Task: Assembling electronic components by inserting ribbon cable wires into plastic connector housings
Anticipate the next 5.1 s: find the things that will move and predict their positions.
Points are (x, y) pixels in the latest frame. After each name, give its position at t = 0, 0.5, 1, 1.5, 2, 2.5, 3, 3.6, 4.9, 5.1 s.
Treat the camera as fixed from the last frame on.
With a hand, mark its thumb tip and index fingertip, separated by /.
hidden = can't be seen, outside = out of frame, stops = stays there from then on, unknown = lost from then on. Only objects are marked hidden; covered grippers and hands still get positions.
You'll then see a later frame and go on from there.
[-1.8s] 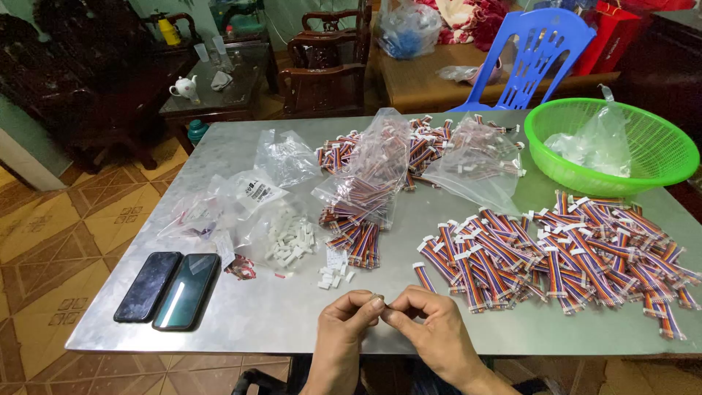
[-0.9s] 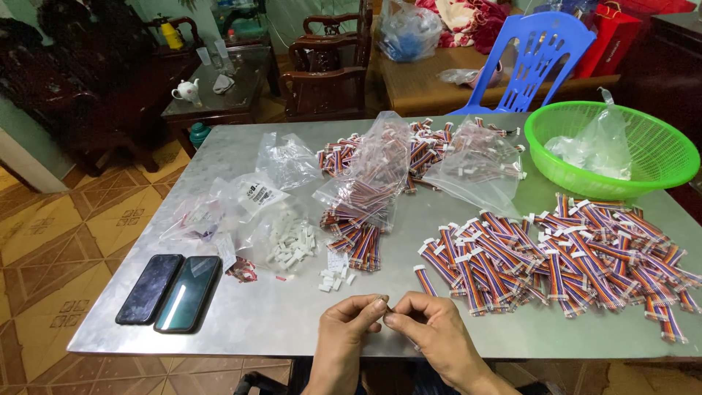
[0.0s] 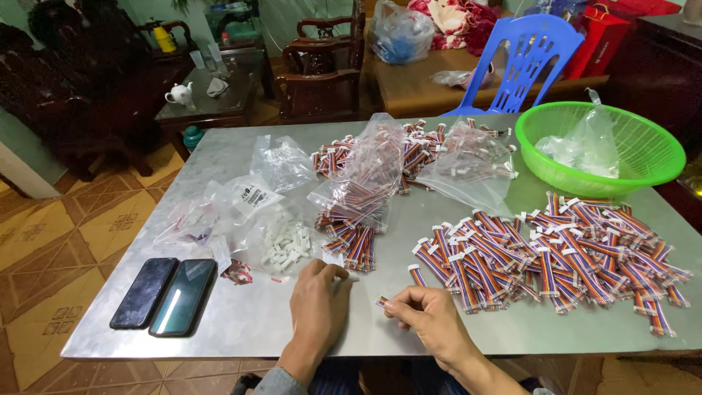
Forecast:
small white connector housing: hidden (375, 293) (370, 296) (373, 300) (379, 306) stops
left hand: (349, 282)/(346, 278) (371, 296)/(372, 295) (363, 297)/(370, 285) (369, 298)/(376, 289) (376, 305)/(381, 297) stops
right hand: (385, 304)/(386, 313) (387, 296)/(383, 294) (390, 303)/(386, 304) (387, 307)/(384, 312) (388, 309)/(390, 319) (389, 310)/(391, 318) (389, 309)/(388, 315) (389, 306)/(387, 316) stops

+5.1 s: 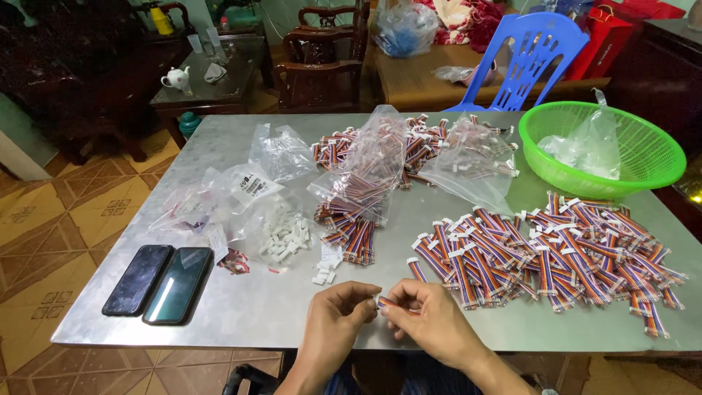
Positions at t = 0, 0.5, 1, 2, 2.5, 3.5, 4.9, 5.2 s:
multicolored ribbon cable: (389, 304) (386, 302) (392, 307) (381, 311) (382, 306) (411, 284) hidden hidden
small white connector housing: (377, 301) (374, 300) (373, 298) (372, 311) (372, 307) (400, 276) hidden hidden
multicolored ribbon cable: hidden hidden hidden hidden hidden hidden (395, 305) (389, 322)
left hand: (375, 302)/(381, 294) (370, 298)/(380, 290) (368, 298)/(376, 291) (370, 296)/(371, 313) (371, 294)/(372, 311) (355, 257)/(357, 260) (394, 326)/(378, 284) (385, 302)/(383, 303)
right hand: (380, 308)/(385, 314) (380, 305)/(383, 310) (378, 307)/(379, 305) (376, 307)/(377, 318) (374, 310)/(381, 321) (402, 285)/(406, 294) (386, 295)/(398, 307) (378, 309)/(389, 321)

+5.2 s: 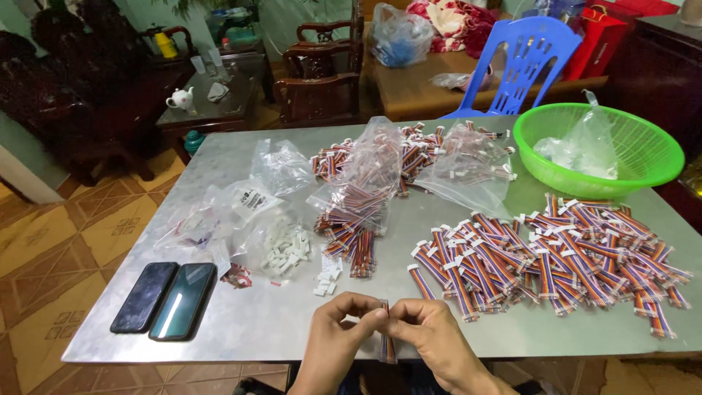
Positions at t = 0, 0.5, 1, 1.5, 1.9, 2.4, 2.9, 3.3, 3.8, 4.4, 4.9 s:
multicolored ribbon cable: (387, 332) (392, 350) (379, 329) (391, 309) (391, 303) (390, 302) (387, 307) (388, 309) stops
left hand: (382, 313)/(381, 314) (385, 319)/(384, 324) (372, 318)/(374, 316) (321, 294)/(315, 295) (316, 298)/(316, 293) (368, 303)/(370, 298) (370, 298)/(378, 292) (374, 300)/(383, 297) (376, 305)/(382, 299) (376, 312)/(383, 304) (379, 313)/(385, 307)
right hand: (375, 320)/(387, 332) (380, 336)/(392, 343) (370, 321)/(376, 334) (390, 311)/(391, 320) (389, 307)/(393, 314) (390, 306)/(386, 311) (387, 308)/(384, 315) (387, 311)/(387, 316) (387, 313)/(391, 325) (388, 316)/(393, 326) (385, 315)/(389, 320)

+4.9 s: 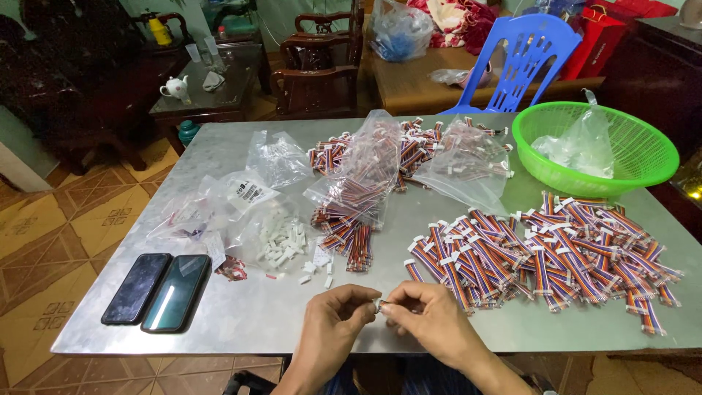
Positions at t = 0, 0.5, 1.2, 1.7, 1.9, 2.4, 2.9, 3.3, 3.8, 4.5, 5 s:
multicolored ribbon cable: (387, 306) (386, 305) (382, 307) (379, 315) (388, 312) (380, 312) (380, 315) (460, 246) hidden hidden hidden
multicolored ribbon cable: hidden hidden hidden hidden hidden hidden hidden hidden (347, 244) (402, 284) (393, 280)
left hand: (375, 306)/(381, 300) (373, 303)/(381, 298) (375, 302)/(377, 314) (368, 305)/(369, 319) (369, 300)/(369, 316) (365, 301)/(365, 316) (371, 300)/(370, 314) (381, 256)/(355, 245) (349, 239)/(349, 257) (408, 313)/(386, 301) (384, 301)/(385, 313)
right hand: (381, 308)/(385, 314) (381, 309)/(382, 318) (379, 309)/(378, 318) (375, 312)/(380, 323) (373, 316)/(381, 322) (368, 316)/(373, 325) (376, 305)/(378, 315) (448, 250)/(454, 233) (411, 288)/(414, 280) (391, 281)/(406, 299) (382, 299)/(385, 306)

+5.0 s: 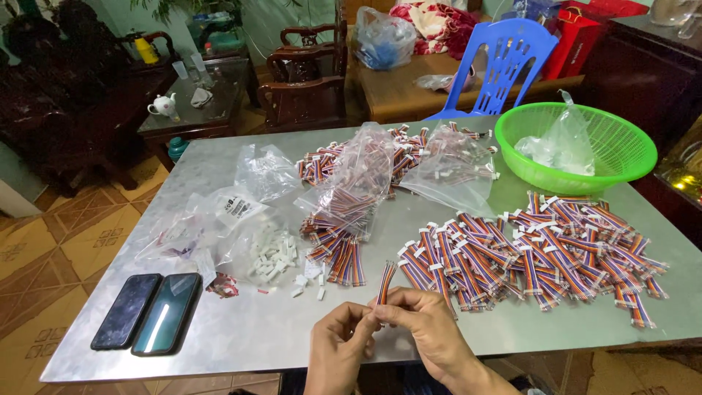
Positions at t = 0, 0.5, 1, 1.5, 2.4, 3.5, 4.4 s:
multicolored ribbon cable: (384, 290) (377, 295) (379, 327) (386, 353) (372, 309) (370, 311) (374, 316)
left hand: (376, 311)/(377, 324) (373, 319)/(373, 332) (365, 324)/(364, 322) (371, 321)/(365, 329) (353, 316)/(359, 315) (355, 304)/(362, 295) (359, 319)/(365, 307)
right hand: (373, 310)/(377, 316) (368, 310)/(366, 313) (368, 316)/(380, 326) (367, 334)/(383, 345) (372, 310)/(368, 314) (374, 312)/(371, 317) (372, 318)/(376, 329)

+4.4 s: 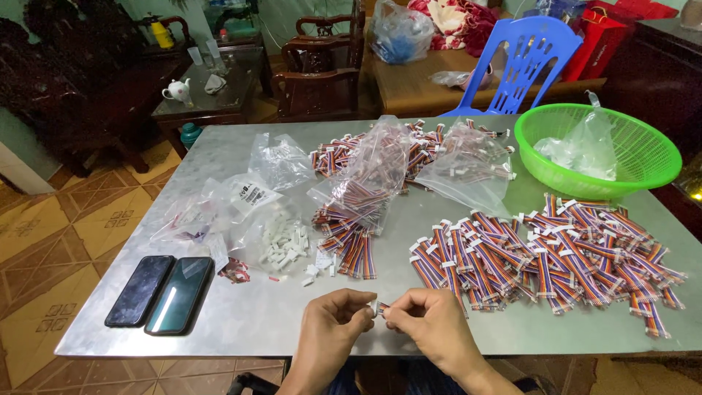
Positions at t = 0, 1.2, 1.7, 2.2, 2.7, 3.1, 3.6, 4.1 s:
multicolored ribbon cable: (386, 309) (389, 310) (378, 309) (382, 315) (388, 310) (464, 261) hidden hidden
multicolored ribbon cable: hidden hidden hidden hidden hidden hidden (361, 247) (393, 284)
left hand: (370, 311)/(377, 300) (369, 305)/(377, 298) (373, 304)/(375, 316) (373, 304)/(373, 318) (374, 301)/(375, 314) (388, 287)/(383, 260) (359, 273)/(367, 264) (388, 308)/(370, 309)
right hand: (383, 311)/(388, 322) (380, 310)/(381, 314) (377, 311)/(378, 322) (378, 316)/(383, 325) (378, 315)/(384, 330) (444, 264)/(453, 246) (411, 299)/(421, 290) (386, 304)/(387, 308)

